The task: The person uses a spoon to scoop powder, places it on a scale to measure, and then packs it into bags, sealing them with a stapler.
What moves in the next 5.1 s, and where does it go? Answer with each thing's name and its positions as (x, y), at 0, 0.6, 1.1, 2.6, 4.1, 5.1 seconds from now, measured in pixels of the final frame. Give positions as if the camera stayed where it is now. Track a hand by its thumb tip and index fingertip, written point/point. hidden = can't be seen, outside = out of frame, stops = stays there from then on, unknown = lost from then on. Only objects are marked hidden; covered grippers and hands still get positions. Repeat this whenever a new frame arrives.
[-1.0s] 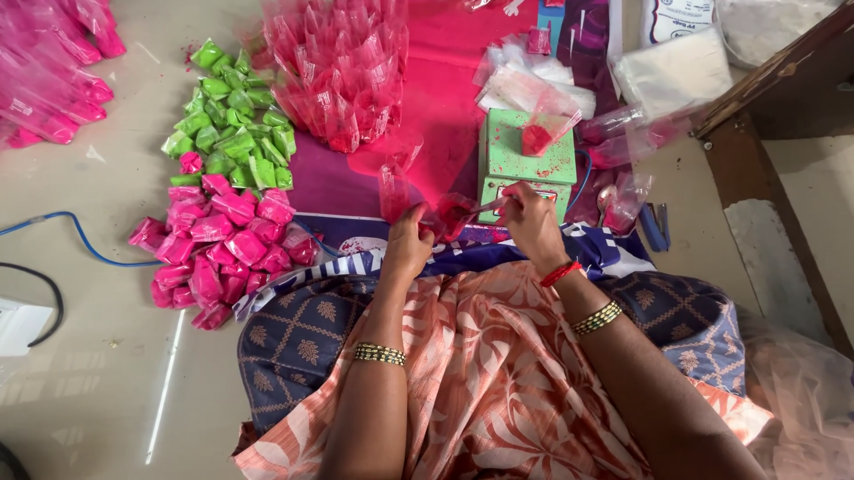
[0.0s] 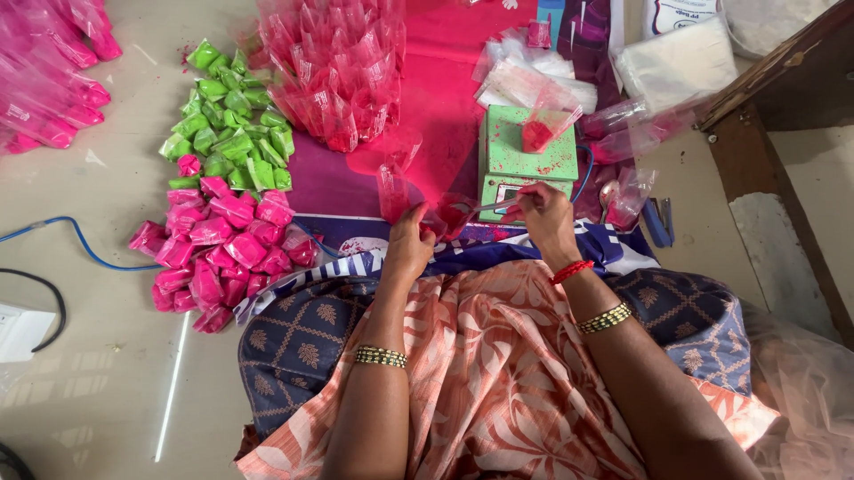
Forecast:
metal spoon: (496, 205) (509, 206) (509, 213) (544, 201) (621, 209) (771, 301)
small clear bag of red powder: (450, 217) (452, 213) (447, 218) (485, 208) stops
small clear bag of red powder: (392, 193) (392, 193) (392, 193) (413, 177) hidden (488, 267)
left hand: (430, 231)/(424, 202) (432, 230)/(423, 199) (432, 231)/(427, 202) (425, 190)/(423, 158) (468, 130)/(474, 115) (464, 153)/(458, 85)
right hand: (521, 196)/(516, 196) (552, 201)/(547, 200) (542, 204)/(536, 205) (593, 215)/(593, 209) (679, 232)/(671, 224) outside

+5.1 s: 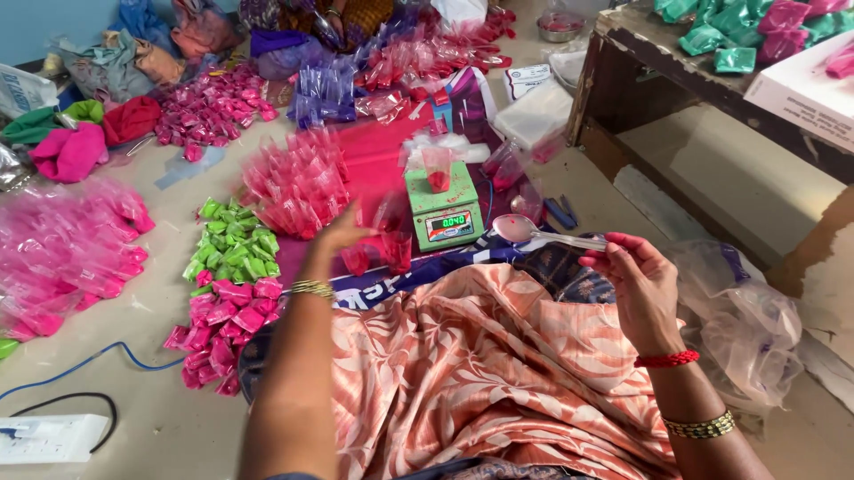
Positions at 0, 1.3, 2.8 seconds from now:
metal spoon: (550, 237) (610, 265) (536, 193)
peach leaf-patterned cloth: (474, 373) (474, 373) (391, 386)
left hand: (375, 231)/(356, 190) (312, 320)/(296, 292) (67, 393)/(56, 386)
right hand: (614, 245)/(606, 239) (559, 330)/(573, 296) (565, 264)/(564, 227)

